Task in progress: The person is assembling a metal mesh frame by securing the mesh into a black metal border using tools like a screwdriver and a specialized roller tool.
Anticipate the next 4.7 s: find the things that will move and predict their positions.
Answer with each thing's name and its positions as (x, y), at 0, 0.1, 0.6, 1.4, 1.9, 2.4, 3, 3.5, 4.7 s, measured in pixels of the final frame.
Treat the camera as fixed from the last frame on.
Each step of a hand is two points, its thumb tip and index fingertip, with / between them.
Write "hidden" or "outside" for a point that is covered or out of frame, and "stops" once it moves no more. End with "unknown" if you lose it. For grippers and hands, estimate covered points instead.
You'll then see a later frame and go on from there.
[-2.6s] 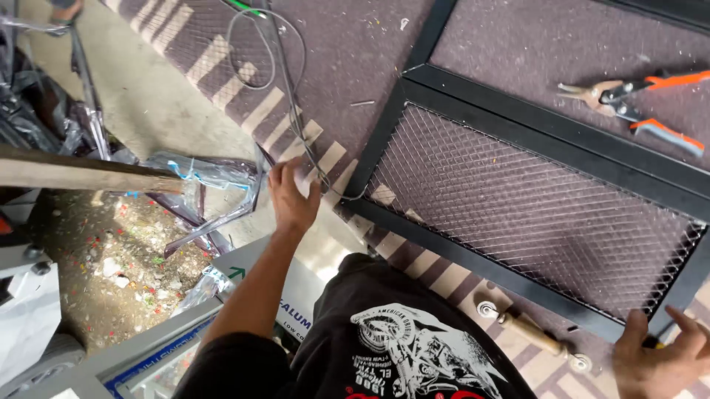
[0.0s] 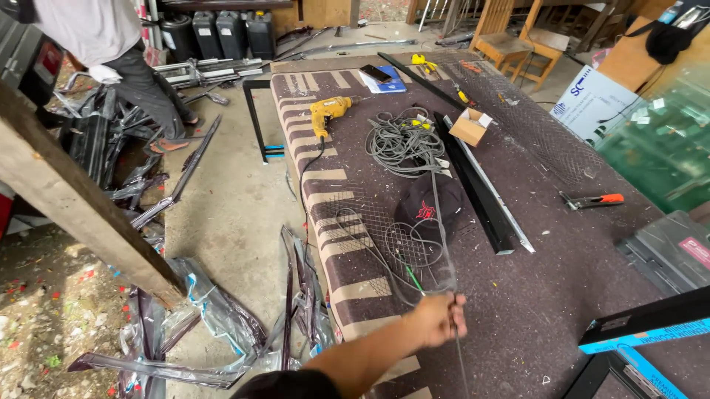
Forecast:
long gray rubber spline cord: (449, 266) (452, 265) (442, 231) (459, 351) outside (456, 390) outside outside outside
left hand: (450, 293)/(461, 303) (457, 277)/(463, 282) (448, 226)/(455, 233) (452, 322)/(464, 327) (459, 300)/(471, 305) (437, 278)/(445, 276) outside outside outside

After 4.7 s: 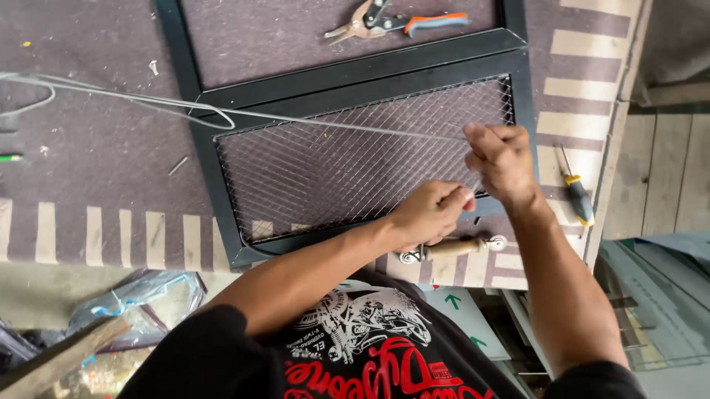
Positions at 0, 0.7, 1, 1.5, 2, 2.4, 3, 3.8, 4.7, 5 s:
yellow and black screwdriver: (575, 191) (575, 191) (575, 191) (575, 191) (604, 176) (406, 223) (246, 233) (233, 240) (235, 244) (220, 254)
long gray rubber spline cord: (277, 117) (272, 84) (258, 88) (267, 84) stops
short thin gray spline strip: hidden hidden hidden (420, 217) (406, 220) (346, 229) (309, 247) (340, 241) (352, 243) (379, 228)
left hand: (471, 197)/(470, 217) (493, 145)/(501, 147) (542, 174)/(525, 147) (265, 258)/(264, 244) (250, 240)/(225, 241) (253, 245)/(226, 243) (254, 245)/(249, 257) (245, 248)/(224, 257) (247, 240)/(227, 251) (243, 240)/(224, 249)
right hand: (472, 128)/(493, 159) (481, 78)/(481, 67) (497, 210)/(479, 204) (513, 218)/(520, 215) (591, 183)/(614, 175) (415, 229)/(409, 212) (250, 236)/(239, 231) (251, 238)/(248, 231) (245, 240)/(240, 227) (229, 248)/(223, 231)

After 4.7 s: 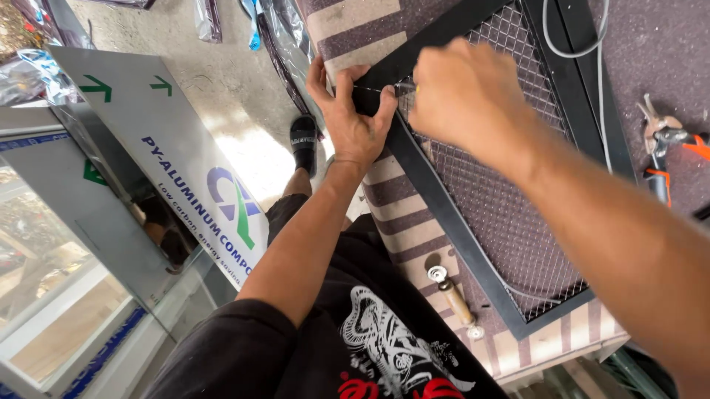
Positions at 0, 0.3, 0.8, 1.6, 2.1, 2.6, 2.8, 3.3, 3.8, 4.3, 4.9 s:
yellow and black screwdriver: (406, 88) (410, 101) (447, 139) (405, 101) (415, 102) (418, 93) (417, 94) (405, 76) (428, 94) (417, 102) (419, 89)
left hand: (390, 91)/(364, 69) (385, 84)/(358, 61) (388, 106)/(364, 70) (385, 97)/(365, 68) stops
right hand: (423, 101)/(430, 85) (429, 92)/(444, 72) (444, 132)/(449, 111) (429, 117)/(425, 85) (432, 122)/(433, 91) (432, 120)/(431, 91) (432, 120)/(431, 91) (424, 106)/(423, 80) (436, 118)/(434, 85) (434, 122)/(430, 92) (434, 108)/(431, 86)

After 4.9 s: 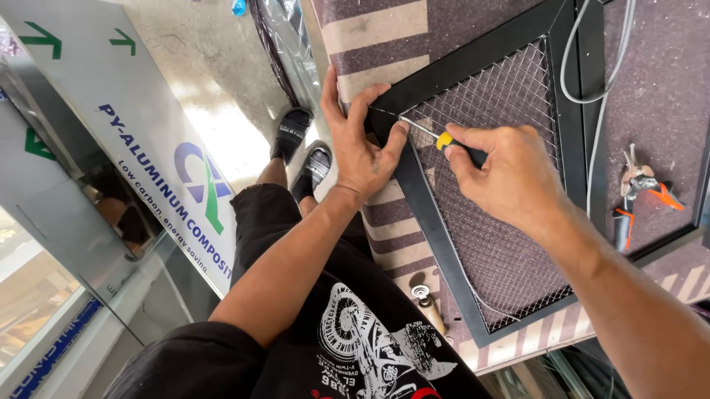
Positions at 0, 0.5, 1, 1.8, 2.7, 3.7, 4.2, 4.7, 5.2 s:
yellow and black screwdriver: (447, 141) (449, 144) (443, 140) (440, 150) (419, 133) (440, 331) stops
wooden-handled spline roller: (433, 316) (433, 316) (433, 316) (433, 316) (433, 316) (426, 310) (367, 167) (371, 176) (369, 168)
short thin gray spline strip: (455, 249) (453, 248) (457, 263) (459, 267) (455, 264) (446, 257) stops
left hand: (398, 122)/(384, 85) (399, 122)/(384, 86) (398, 122)/(384, 86) (392, 121)/(384, 88) (397, 124)/(381, 89) (457, 68)/(507, 41) (372, 86)/(503, 20) (371, 88)/(497, 21) (373, 83)/(500, 14)
right hand: (451, 151)/(449, 126) (456, 154)/(453, 134) (449, 148)/(445, 128) (442, 161)/(445, 132) (441, 172)/(446, 158) (422, 315)/(437, 298) (408, 118)/(369, 139) (403, 101)/(375, 137) (392, 102)/(376, 146)

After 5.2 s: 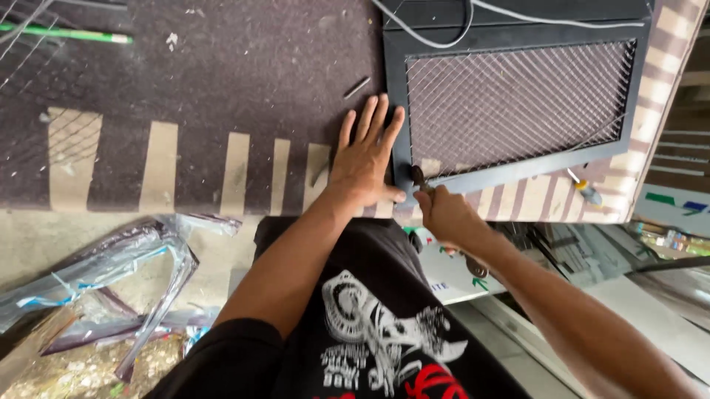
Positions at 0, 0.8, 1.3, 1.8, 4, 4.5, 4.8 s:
wooden-handled spline roller: (446, 219) (440, 204) (464, 244) (480, 270) (385, 210) (395, 208) (404, 217)
left hand: (399, 201)/(394, 104) (399, 195)/(396, 99) (398, 135)/(400, 98) (427, 185)/(427, 177) unknown
right hand: (415, 193)/(431, 204) (403, 178)/(409, 182) unknown

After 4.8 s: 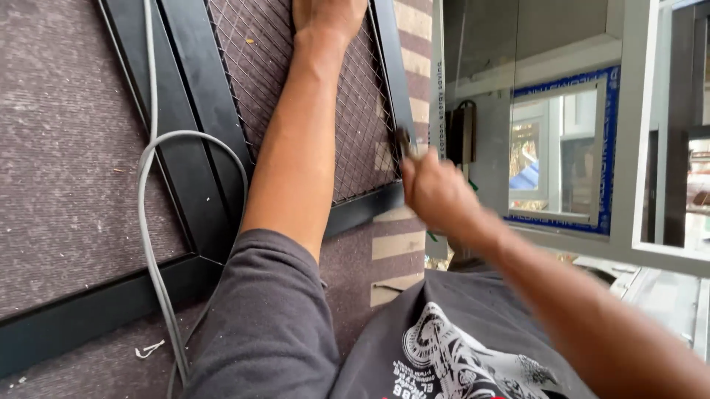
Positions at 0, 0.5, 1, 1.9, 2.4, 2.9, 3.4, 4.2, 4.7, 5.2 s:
wooden-handled spline roller: (430, 191) (434, 195) (534, 236) (542, 7) outside outside outside (374, 97) (384, 85) (381, 100)
short thin gray spline strip: hidden (371, 34) (340, 28) outside (309, 32) outside outside stops
right hand: (405, 155)/(421, 158) (411, 162)/(419, 171) (513, 214)/(522, 232) (528, 11)/(531, 12) unknown

